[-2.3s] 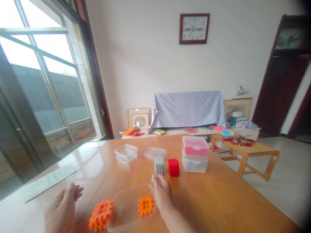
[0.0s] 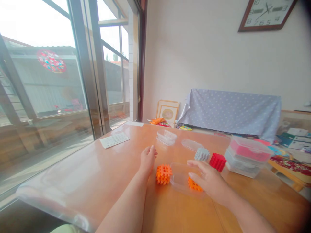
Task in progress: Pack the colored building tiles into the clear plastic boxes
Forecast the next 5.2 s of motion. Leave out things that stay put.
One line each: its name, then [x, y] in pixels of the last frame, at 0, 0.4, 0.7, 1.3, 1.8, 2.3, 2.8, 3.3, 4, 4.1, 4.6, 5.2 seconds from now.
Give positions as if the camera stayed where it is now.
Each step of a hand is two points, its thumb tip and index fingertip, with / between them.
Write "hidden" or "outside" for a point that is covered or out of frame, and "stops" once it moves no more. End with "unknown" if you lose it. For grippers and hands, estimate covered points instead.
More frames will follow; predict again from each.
salmon-orange waffle tile: [164, 170] [164, 170] [164, 170] [196, 177] [193, 182] [193, 182] [193, 182] hidden hidden hidden hidden hidden
orange waffle tile: hidden hidden hidden [163, 171] [163, 171] [162, 172] [174, 166] [193, 181] [186, 187] [186, 187] [186, 187] hidden
orange waffle tile: hidden hidden hidden hidden hidden hidden [161, 172] [161, 172] [161, 172] [161, 172] [169, 167] [194, 181]
right hand: [192, 174]/[188, 164] [167, 176]/[159, 164] [166, 175]/[158, 168] [199, 184]/[192, 177] [198, 181]/[198, 186] [167, 179]/[161, 168] [177, 172]/[171, 163] [202, 183]/[199, 181] [174, 174]/[170, 169] [167, 176]/[163, 169] [171, 172]/[166, 164] [201, 182]/[197, 182]

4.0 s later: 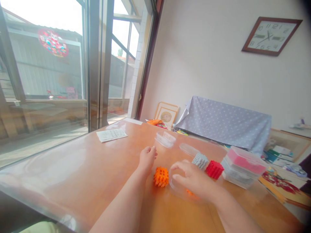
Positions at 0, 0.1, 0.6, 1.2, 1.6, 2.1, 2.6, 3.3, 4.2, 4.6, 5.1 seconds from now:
orange waffle tile: [162, 173] [162, 173] [170, 168] [194, 186] [194, 184] hidden hidden hidden hidden hidden hidden
orange waffle tile: hidden hidden [161, 174] [161, 174] [161, 174] [161, 174] [168, 170] [194, 183] hidden hidden hidden
orange waffle tile: hidden hidden hidden hidden hidden hidden [161, 176] [161, 176] [161, 176] [163, 171] [178, 177]
right hand: [176, 176]/[172, 171] [169, 178]/[165, 170] [173, 174]/[168, 165] [201, 187]/[197, 187] [201, 185]/[196, 187] [171, 179]/[164, 173] [170, 176]/[164, 164] [201, 188]/[194, 178] [169, 182]/[165, 174] [166, 177]/[162, 168] [182, 182]/[177, 174]

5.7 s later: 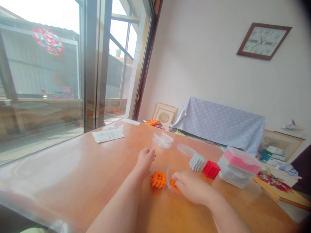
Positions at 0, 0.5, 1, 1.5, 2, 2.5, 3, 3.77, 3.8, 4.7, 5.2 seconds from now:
orange waffle tile: [158, 178] [158, 178] [158, 177] [178, 177] [174, 183] [174, 181] [174, 183] [174, 183] [174, 183] [174, 183] hidden
orange waffle tile: hidden hidden hidden [158, 179] [158, 179] [158, 179] [158, 179] [158, 179] [158, 179] [178, 174] [175, 182]
right hand: [178, 182]/[178, 189] [174, 175]/[170, 174] [162, 181]/[160, 176] [181, 182]/[175, 174] [181, 184]/[183, 189] [178, 189]/[179, 182] [185, 181]/[179, 178] [175, 172]/[172, 168] [173, 174]/[170, 168] [183, 180]/[179, 173] [183, 179]/[180, 182]

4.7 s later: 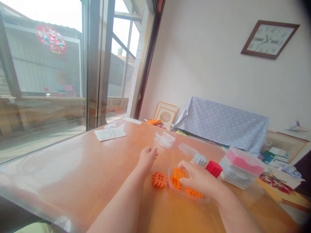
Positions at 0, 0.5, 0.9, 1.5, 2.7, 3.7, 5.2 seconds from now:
orange waffle tile: [180, 173] [177, 182] [175, 181] hidden hidden hidden hidden
salmon-orange waffle tile: [160, 178] [160, 178] [160, 178] [159, 177] [150, 167] [166, 156] [176, 180]
left hand: [157, 148]/[156, 153] [157, 148]/[157, 152] [157, 148]/[156, 153] [157, 148]/[156, 153] [145, 145]/[146, 147] [163, 155]/[161, 156] [160, 150]/[158, 154]
right hand: [185, 180]/[181, 173] [185, 178]/[182, 182] [181, 179]/[182, 186] [167, 182]/[164, 176] [151, 169]/[153, 165] [166, 154]/[165, 152] [180, 179]/[177, 183]

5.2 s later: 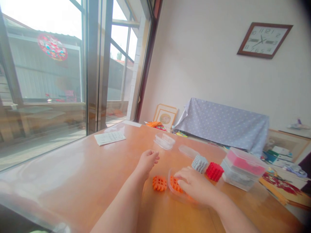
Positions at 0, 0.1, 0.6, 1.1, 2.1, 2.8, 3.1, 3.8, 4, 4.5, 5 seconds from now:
salmon-orange waffle tile: [159, 183] [159, 183] [159, 181] [176, 171] [175, 185] hidden hidden hidden hidden hidden hidden
orange waffle tile: hidden hidden hidden [159, 183] [159, 183] [158, 177] [175, 178] [171, 181] stops
orange waffle tile: hidden hidden hidden hidden hidden [157, 185] [157, 185] [157, 185] [157, 185] [157, 184] [177, 169]
right hand: [181, 182]/[177, 186] [178, 179]/[172, 178] [164, 185]/[160, 181] [180, 177]/[174, 168] [176, 181]/[170, 174] [166, 182]/[160, 175] [182, 183]/[177, 175] [180, 182]/[173, 176] [168, 183]/[164, 175] [160, 188]/[158, 183] [179, 174]/[174, 165]

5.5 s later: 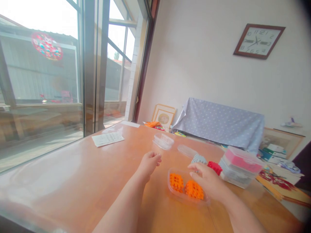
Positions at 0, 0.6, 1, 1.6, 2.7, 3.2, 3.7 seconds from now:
left hand: [161, 156]/[160, 159] [175, 167]/[172, 168] [176, 174]/[175, 169] [176, 173]/[174, 169] [177, 152]/[177, 152] [182, 154]/[185, 149] [181, 155]/[179, 153]
right hand: [193, 174]/[189, 170] [204, 182]/[200, 175] [200, 187]/[195, 172] [201, 170]/[195, 175] [206, 166]/[194, 175] [210, 165]/[199, 172] [207, 165]/[198, 173]

